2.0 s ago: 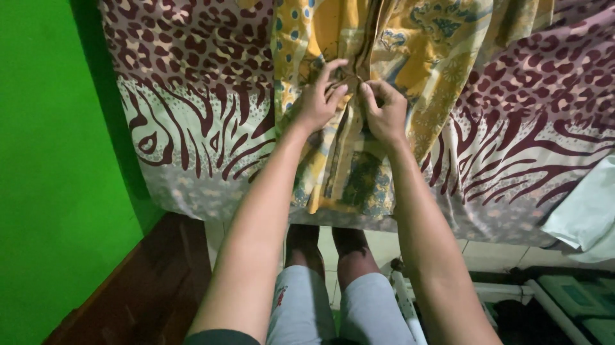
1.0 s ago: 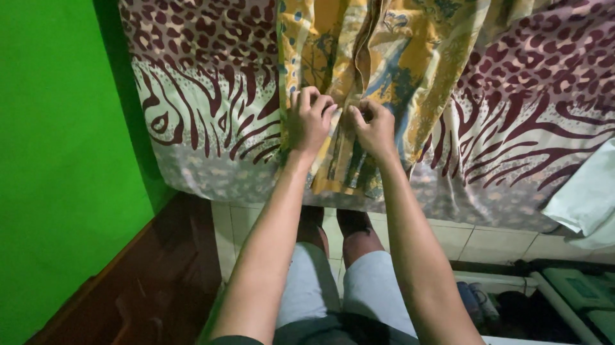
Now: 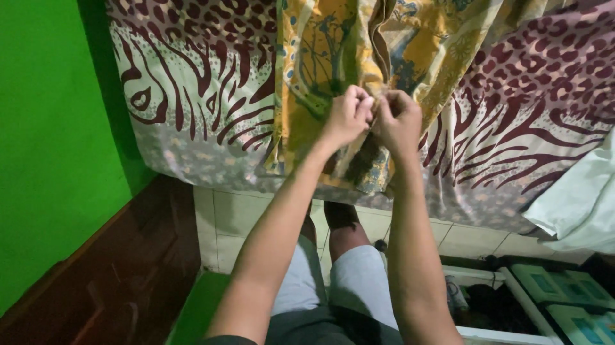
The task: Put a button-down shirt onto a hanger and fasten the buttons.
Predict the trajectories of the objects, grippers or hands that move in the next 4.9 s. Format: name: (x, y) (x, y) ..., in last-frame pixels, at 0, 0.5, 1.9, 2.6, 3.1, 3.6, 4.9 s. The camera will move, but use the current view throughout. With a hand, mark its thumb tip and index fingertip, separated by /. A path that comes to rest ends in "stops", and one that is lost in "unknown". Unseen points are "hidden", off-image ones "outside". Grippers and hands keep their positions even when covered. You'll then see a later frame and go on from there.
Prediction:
yellow patterned button-down shirt: (370, 43) (370, 44) (366, 49) (365, 51) (366, 54) (367, 53) (364, 59)
left hand: (370, 98)/(369, 103) (361, 90)/(359, 96) (368, 100)/(365, 99) (369, 99)/(376, 92) (370, 98)/(365, 97) (367, 100)/(364, 98) (372, 94)/(370, 95)

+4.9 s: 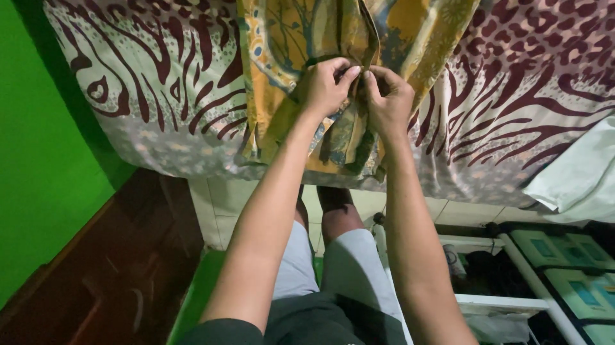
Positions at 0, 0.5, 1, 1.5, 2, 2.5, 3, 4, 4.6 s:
yellow patterned button-down shirt: (346, 27) (349, 33) (349, 38) (353, 40) (347, 37) (342, 40) (347, 24) (347, 28) (350, 32)
left hand: (358, 66)/(355, 67) (359, 70)/(357, 65) (364, 71)/(373, 56) (365, 68)/(370, 54) (361, 67)/(366, 55) (359, 69)/(363, 58) (336, 90)/(334, 88) (348, 95)/(349, 93) (349, 95)/(349, 95)
right hand: (367, 73)/(368, 67) (364, 75)/(369, 64) (367, 71)/(370, 62) (369, 70)/(370, 60) (367, 65)/(372, 62) (361, 67)/(366, 58) (366, 87)/(365, 92) (356, 97)/(364, 98) (358, 100)/(364, 97)

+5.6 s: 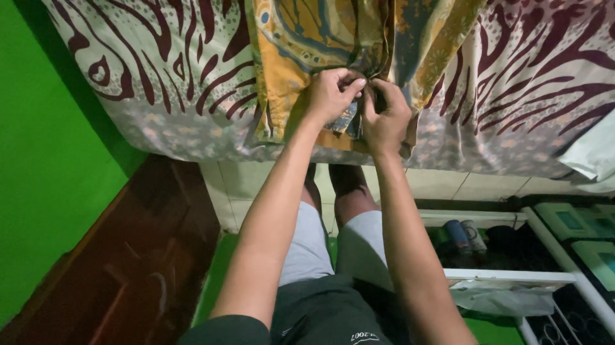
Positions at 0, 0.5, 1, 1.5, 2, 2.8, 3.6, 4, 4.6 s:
yellow patterned button-down shirt: (360, 19) (359, 25) (359, 25) (358, 26) (359, 22) outside outside outside outside
left hand: (363, 81)/(363, 79) (361, 78)/(362, 75) (361, 81)/(364, 70) (366, 81)/(369, 72) (369, 76)/(370, 67) outside outside outside outside
right hand: (368, 89)/(376, 80) (368, 83)/(376, 76) (367, 84)/(374, 74) (373, 85)/(377, 78) (375, 82)/(382, 74) outside outside unknown

